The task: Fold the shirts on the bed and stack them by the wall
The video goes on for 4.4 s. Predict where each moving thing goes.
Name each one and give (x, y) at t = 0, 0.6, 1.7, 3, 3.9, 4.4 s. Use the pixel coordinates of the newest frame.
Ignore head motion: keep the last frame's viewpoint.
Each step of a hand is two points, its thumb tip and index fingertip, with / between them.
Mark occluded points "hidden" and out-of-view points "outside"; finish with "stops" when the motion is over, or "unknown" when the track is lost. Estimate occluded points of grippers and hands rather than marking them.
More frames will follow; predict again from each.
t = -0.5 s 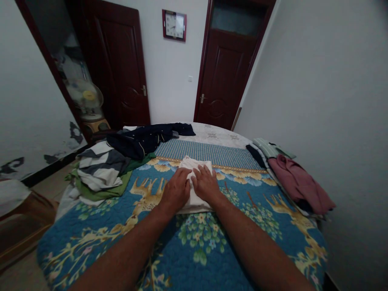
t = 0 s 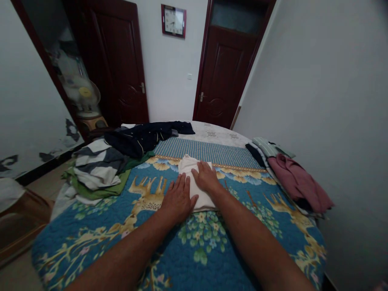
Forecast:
white shirt: (195, 184) (195, 184) (193, 186) (197, 185) (201, 185) (203, 195)
left hand: (195, 196)/(190, 179) (192, 195)/(189, 179) (182, 163)/(179, 159) (179, 186)/(190, 182) (171, 163)/(188, 167) (192, 183)/(190, 182)
right hand: (193, 170)/(198, 164) (197, 172)/(200, 163) (205, 195)/(207, 179) (218, 189)/(209, 177) (205, 156)/(207, 165) (214, 180)/(212, 181)

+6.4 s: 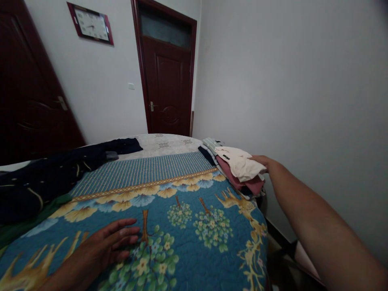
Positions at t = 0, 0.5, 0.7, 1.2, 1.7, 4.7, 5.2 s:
white shirt: hidden (240, 164) (240, 164) (239, 165) (238, 165) (230, 180) (230, 180)
left hand: (132, 228)/(136, 221) (131, 230)/(135, 220) (131, 229)/(134, 220) (132, 228)/(136, 222) (132, 226)/(136, 222) (53, 222)/(49, 208) (45, 213)/(41, 200)

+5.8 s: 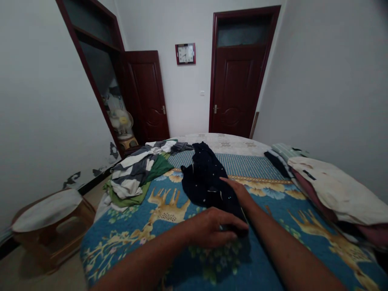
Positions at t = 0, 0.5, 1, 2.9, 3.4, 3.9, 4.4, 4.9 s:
navy dotted shirt: (209, 179) (210, 186) (204, 193) (193, 192) (192, 198) (199, 195) (207, 194) (213, 188)
left hand: (236, 238)/(251, 231) (202, 199)/(204, 181) (196, 182)/(196, 182) (170, 170)/(171, 165) unknown
right hand: (225, 190)/(219, 178) (217, 193)/(216, 193) (216, 197)/(214, 196) (239, 178)/(236, 182) (228, 181)/(224, 179) (240, 168)/(237, 168) (244, 171)/(244, 172) (256, 168)/(256, 168)

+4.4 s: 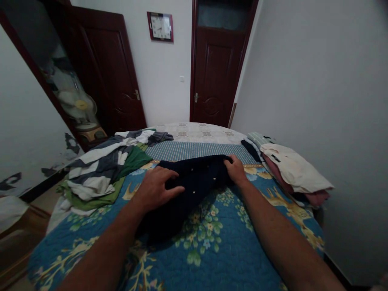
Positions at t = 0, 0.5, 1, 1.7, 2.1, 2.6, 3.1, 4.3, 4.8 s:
navy dotted shirt: (189, 184) (195, 178) (185, 179) (206, 178) (207, 182) (207, 184) (192, 175) (186, 165) (191, 154)
left hand: (181, 189)/(178, 179) (181, 197)/(186, 194) (142, 173)/(147, 170) (146, 169)/(148, 165) (146, 193)/(147, 193) (174, 209)/(167, 211) (136, 165)/(130, 152) (130, 161)/(126, 150) (99, 147)/(103, 134)
right hand: (224, 160)/(224, 160) (235, 156)/(235, 156) (224, 166)/(222, 161) (251, 156)/(250, 156) (254, 164)/(254, 164) (254, 163)/(254, 161) (246, 157)/(243, 153) (254, 153)/(253, 152) (312, 142)/(312, 128)

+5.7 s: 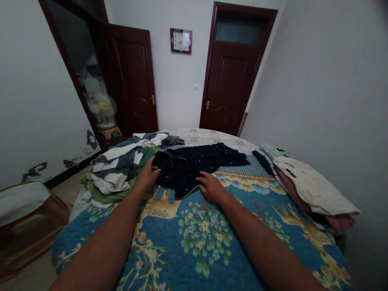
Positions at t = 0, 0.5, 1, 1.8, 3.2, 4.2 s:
navy dotted shirt: (193, 164) (189, 182) (186, 189) (188, 168) (195, 199) (192, 191)
left hand: (160, 170)/(155, 158) (138, 164)/(135, 159) (144, 167)/(145, 168) (155, 164)/(154, 160) (169, 181)/(174, 177) (159, 133)/(158, 132)
right hand: (201, 185)/(197, 176) (183, 229)/(178, 224) (208, 181)/(206, 181) (216, 169)/(214, 162) (235, 180)/(235, 177) unknown

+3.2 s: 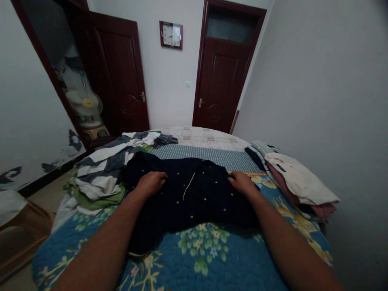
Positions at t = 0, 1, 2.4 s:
navy dotted shirt: (191, 198) (187, 190) (182, 173)
left hand: (163, 182)/(168, 177) (151, 132)/(150, 131) (154, 196)/(151, 197)

